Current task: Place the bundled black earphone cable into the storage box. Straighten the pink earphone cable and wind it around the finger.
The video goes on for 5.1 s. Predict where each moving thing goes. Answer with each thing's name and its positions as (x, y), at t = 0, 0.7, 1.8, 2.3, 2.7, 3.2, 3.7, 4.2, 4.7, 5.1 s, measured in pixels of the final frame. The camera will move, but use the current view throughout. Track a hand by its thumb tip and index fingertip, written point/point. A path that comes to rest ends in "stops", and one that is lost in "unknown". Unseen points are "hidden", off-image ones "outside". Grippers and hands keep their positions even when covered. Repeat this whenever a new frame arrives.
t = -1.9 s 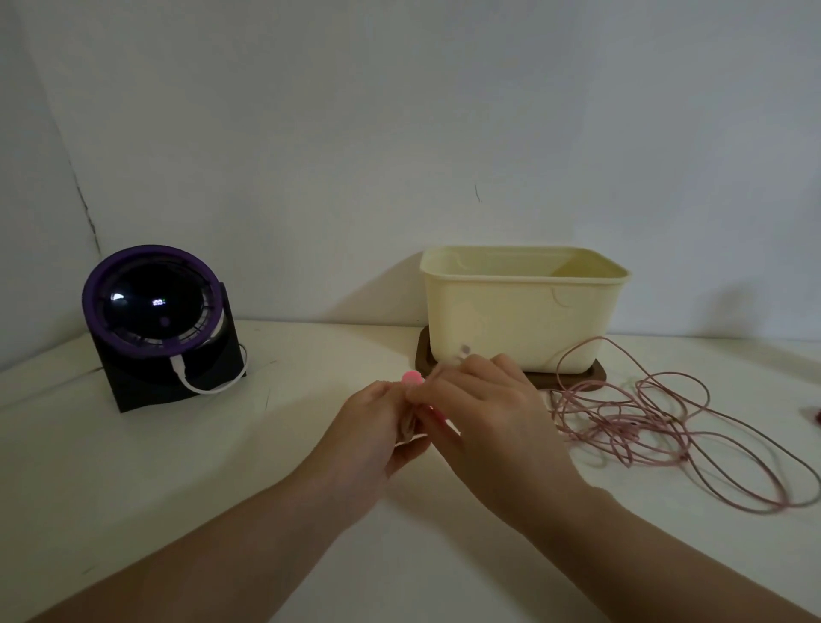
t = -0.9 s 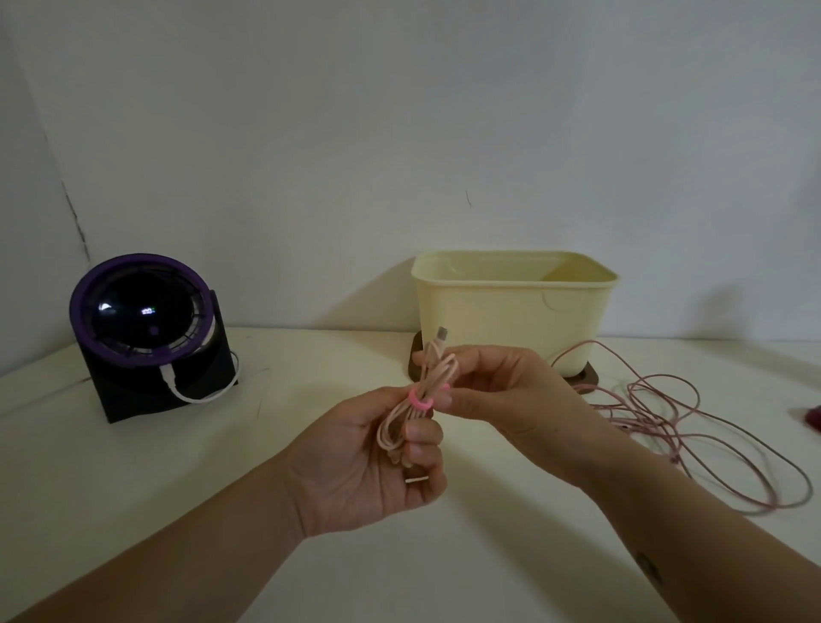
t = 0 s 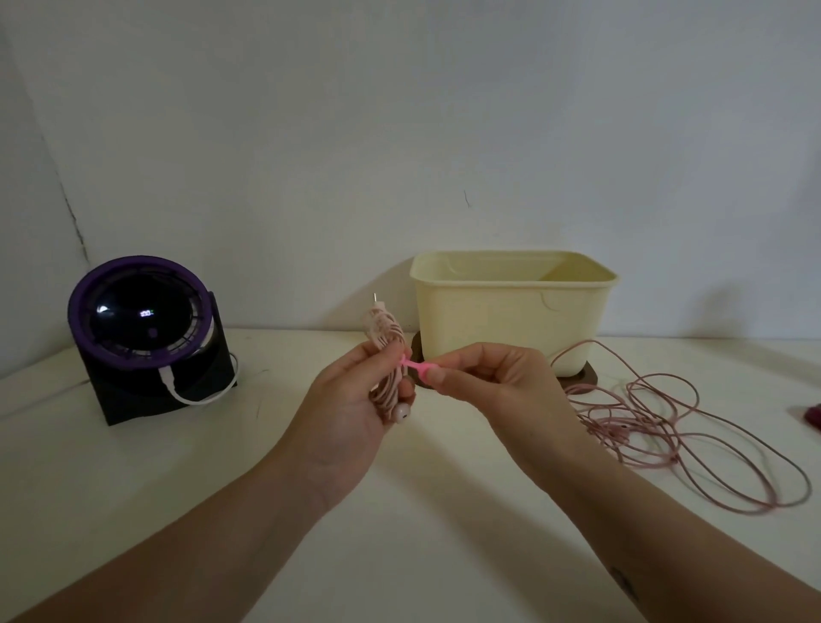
bundled pale pink earphones with pink tie: (390, 362) (411, 381) (427, 388) (439, 410) (423, 396) (487, 302) hidden hidden hidden hidden
long dark pink earphone cable: (641, 429) (641, 429) (641, 429) (641, 429) (641, 429) (641, 429) (641, 429) (663, 483) (685, 499) (457, 326)
left hand: (406, 346)/(414, 356) (421, 379)/(442, 375) (443, 395)/(441, 380) (439, 420)/(443, 407) (445, 406)/(431, 387) (440, 421)/(443, 404) (443, 457)/(456, 448) (444, 464)/(457, 452) (518, 320)/(553, 324) (401, 216)/(418, 247)
right hand: (424, 374)/(426, 375) (430, 380)/(422, 376) (425, 409)/(418, 406) (443, 405)/(434, 393) (442, 412)/(437, 398) (495, 300)/(501, 293) (493, 268)/(489, 255) (581, 404)/(587, 419) (575, 284)/(570, 308) (606, 257)/(598, 292)

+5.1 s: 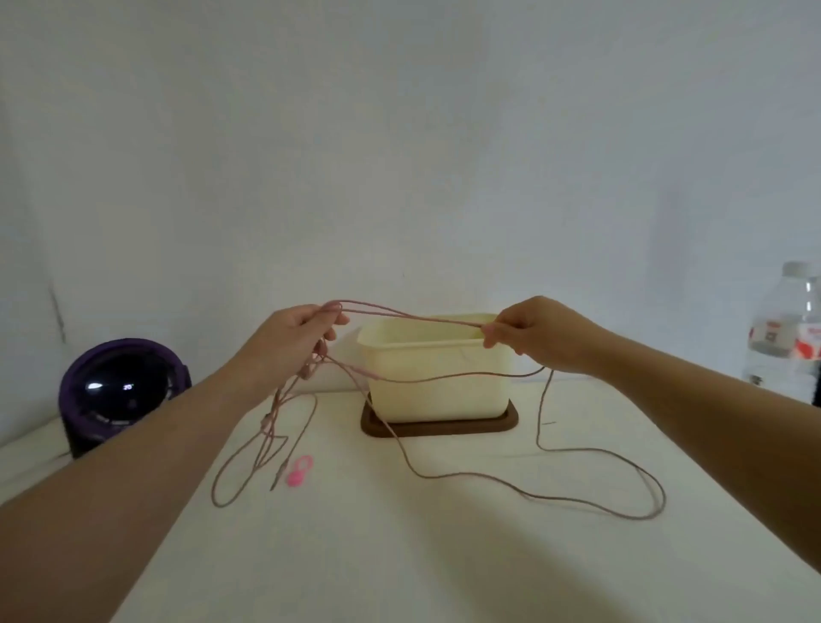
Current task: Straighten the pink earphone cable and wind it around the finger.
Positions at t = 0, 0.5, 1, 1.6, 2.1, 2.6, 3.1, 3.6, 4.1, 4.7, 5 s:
long dark pink earphone cable: (353, 375) (336, 359) (317, 301) (419, 354) (383, 338) (371, 343) (383, 344) (422, 410) (462, 422) (472, 456) (429, 469)
left hand: (337, 301)/(352, 321) (337, 283)/(351, 294) (254, 220)/(290, 241) (338, 288)/(351, 315) (269, 275)/(267, 291) (274, 254)/(289, 241) (308, 238)/(319, 260) (382, 232)/(388, 239) (306, 281)/(327, 284) (330, 301)/(355, 306) (336, 248)/(372, 256)
right hand: (482, 322)/(483, 346) (504, 293)/(493, 323) (530, 277)/(526, 308) (553, 273)/(525, 281) (562, 344)/(563, 366) (560, 403)/(589, 414) (550, 419)/(554, 420) (404, 351)/(409, 307) (523, 288)/(512, 295) (538, 366)/(542, 383) (427, 411)/(424, 373)

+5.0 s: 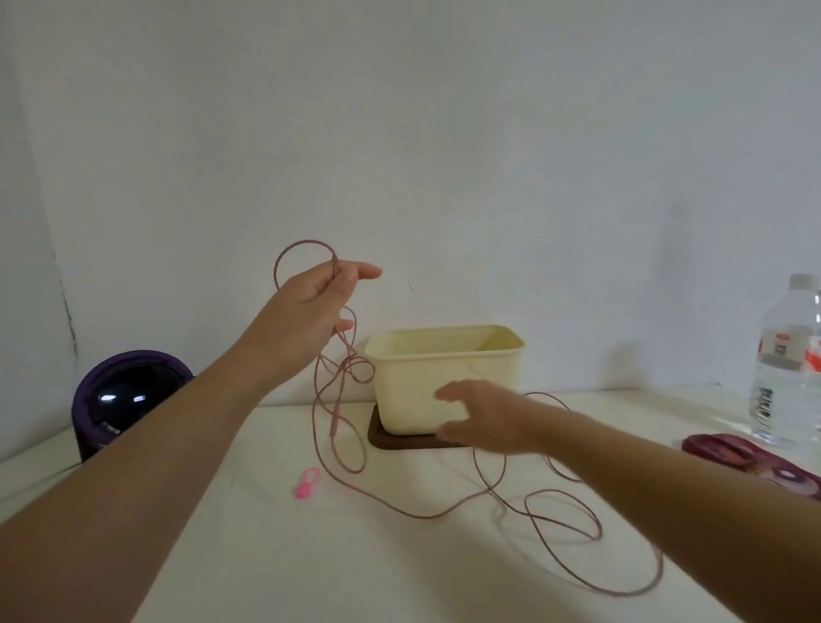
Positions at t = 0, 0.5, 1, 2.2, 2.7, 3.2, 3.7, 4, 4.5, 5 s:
long dark pink earphone cable: (443, 482) (405, 416) (504, 389) (500, 464) (510, 462) (517, 475) (519, 462) (523, 457) (486, 462) (492, 464)
left hand: (349, 263)/(383, 270) (262, 248)/(276, 241) (313, 329)/(318, 334) (365, 361)/(355, 407) (316, 393)/(317, 396) (323, 386)/(311, 415) (266, 364)/(255, 366) (319, 370)/(314, 390) (389, 379)/(389, 404) (409, 337)/(415, 366)
right hand: (436, 424)/(432, 385) (412, 379)/(412, 410) (535, 212)/(543, 230) (479, 286)/(476, 311) (526, 270)/(513, 293) (488, 421)/(539, 424) (553, 354)/(559, 374) (546, 310)/(547, 334) (457, 238)/(464, 273) (505, 232)/(495, 255)

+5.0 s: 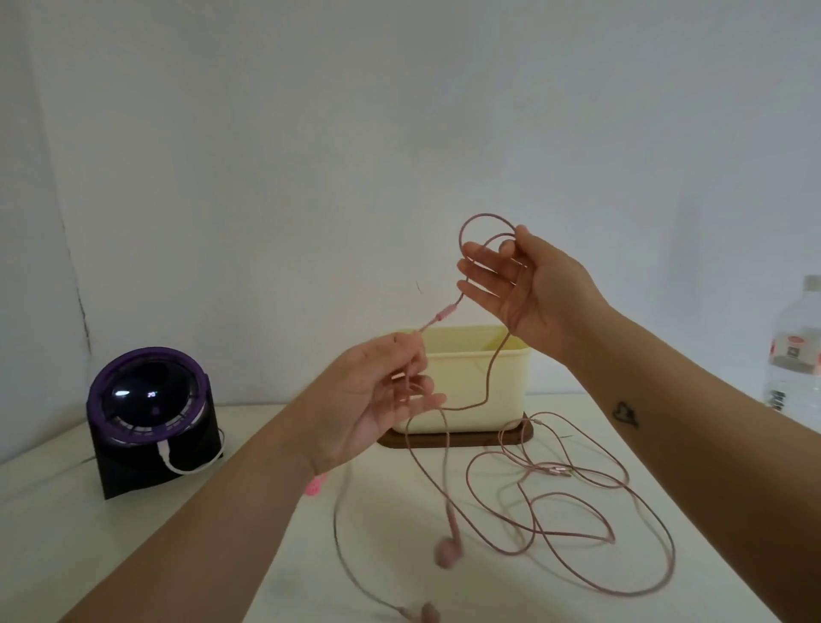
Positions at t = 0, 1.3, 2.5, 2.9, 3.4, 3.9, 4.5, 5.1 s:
long dark pink earphone cable: (500, 462) (492, 475) (510, 474) (500, 464) (504, 481) (491, 483) (448, 497) (482, 468)
left hand: (419, 336)/(424, 365) (369, 341)/(374, 357) (437, 372)/(440, 344) (280, 299)/(305, 301) (273, 343)/(235, 315) (484, 420)/(433, 327) (295, 364)/(308, 346) (428, 402)/(437, 418)
right hand: (514, 232)/(504, 255) (408, 369)/(409, 403) (399, 337)/(423, 371) (475, 364)/(480, 372) (540, 338)/(534, 381) (427, 288)/(418, 348) (439, 465)/(465, 490) (429, 412)/(443, 422)

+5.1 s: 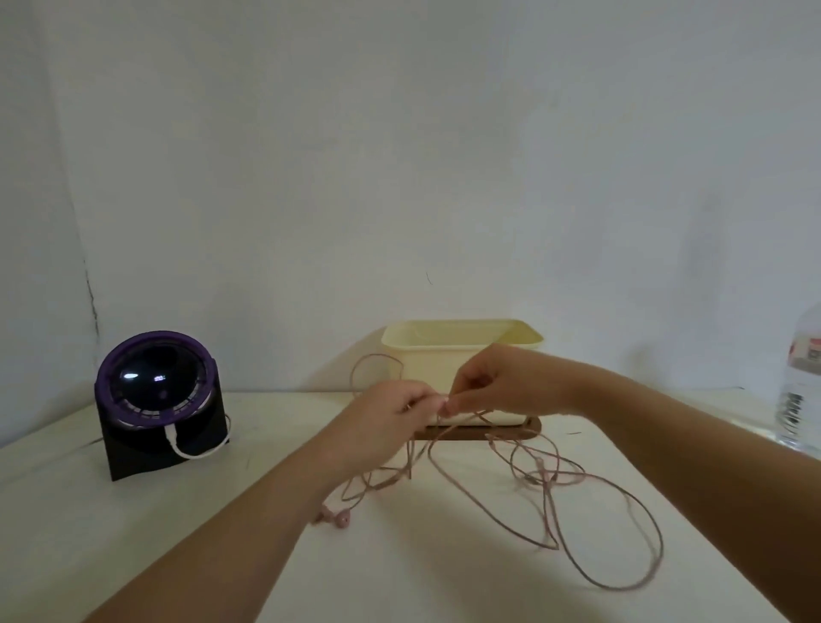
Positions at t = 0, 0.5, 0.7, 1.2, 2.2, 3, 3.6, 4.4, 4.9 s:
long dark pink earphone cable: (494, 462) (431, 359) (428, 343) (394, 353) (344, 334) (307, 350) (346, 361) (396, 389) (486, 467)
left hand: (439, 394)/(448, 411) (246, 303)/(273, 295) (245, 299)/(274, 288) (384, 305)/(409, 304) (275, 251)/(299, 263) (243, 294)/(271, 298) (297, 297)/(322, 304) (379, 303)/(402, 317) (462, 438)/(475, 428)
right hand: (441, 405)/(455, 415) (561, 394)/(569, 415) (594, 372)/(593, 385) (507, 261)/(498, 293) (531, 396)/(543, 422) (584, 334)/(581, 366) (570, 315)/(564, 343) (581, 315)/(576, 330) (527, 375)/(516, 369)

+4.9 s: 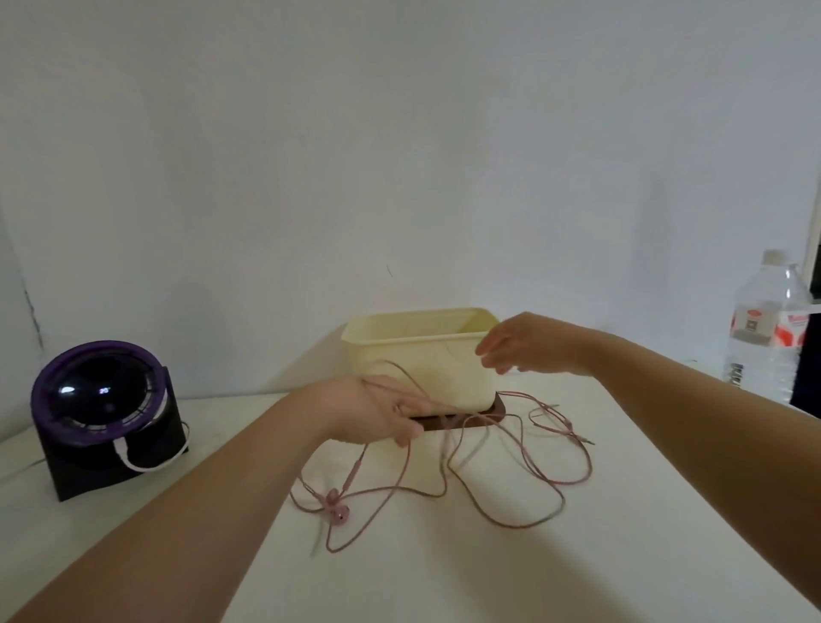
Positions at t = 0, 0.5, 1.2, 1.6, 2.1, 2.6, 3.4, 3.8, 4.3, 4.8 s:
long dark pink earphone cable: (443, 456) (439, 496) (462, 494) (454, 500) (431, 453) (430, 428) (427, 441) (431, 433) (430, 431) (429, 420)
left hand: (418, 430)/(432, 418) (400, 363)/(407, 347) (312, 297)/(309, 325) (264, 315)/(282, 305) (372, 321)/(397, 325) (394, 316)/(422, 335) (342, 306)/(364, 303) (376, 324)/(402, 348) (379, 328)/(399, 334) (380, 322)/(413, 332)
right hand: (482, 362)/(473, 357) (402, 361)/(376, 324) (456, 274)/(442, 295) (365, 403)/(368, 431) (350, 275)/(358, 308) (392, 267)/(395, 297) (366, 364)/(374, 382) (379, 335)/(375, 341) (378, 324)/(372, 333) (379, 297)/(372, 299)

